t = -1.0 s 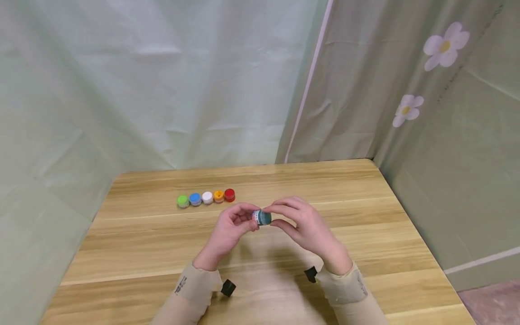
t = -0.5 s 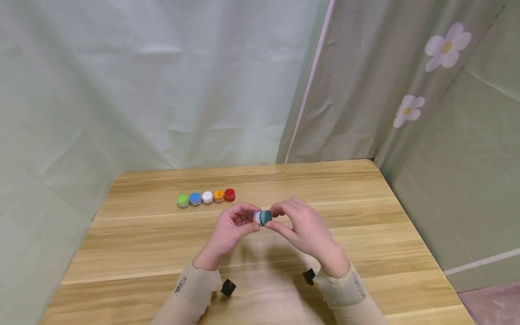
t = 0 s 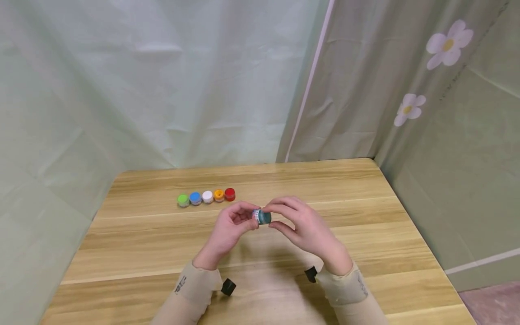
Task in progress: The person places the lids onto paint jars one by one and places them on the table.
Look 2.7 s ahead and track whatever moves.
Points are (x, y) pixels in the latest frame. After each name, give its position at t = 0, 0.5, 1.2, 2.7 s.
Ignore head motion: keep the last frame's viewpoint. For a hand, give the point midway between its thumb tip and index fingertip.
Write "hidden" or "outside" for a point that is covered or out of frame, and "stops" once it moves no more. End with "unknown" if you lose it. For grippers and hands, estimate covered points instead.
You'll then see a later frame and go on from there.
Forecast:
small paint jar with white label: (257, 217) (259, 218) (262, 221) (244, 195)
dark teal jar lid: (266, 218) (266, 217) (268, 216) (245, 191)
left hand: (251, 217) (253, 222) (256, 226) (239, 194)
right hand: (257, 219) (258, 219) (261, 217) (278, 202)

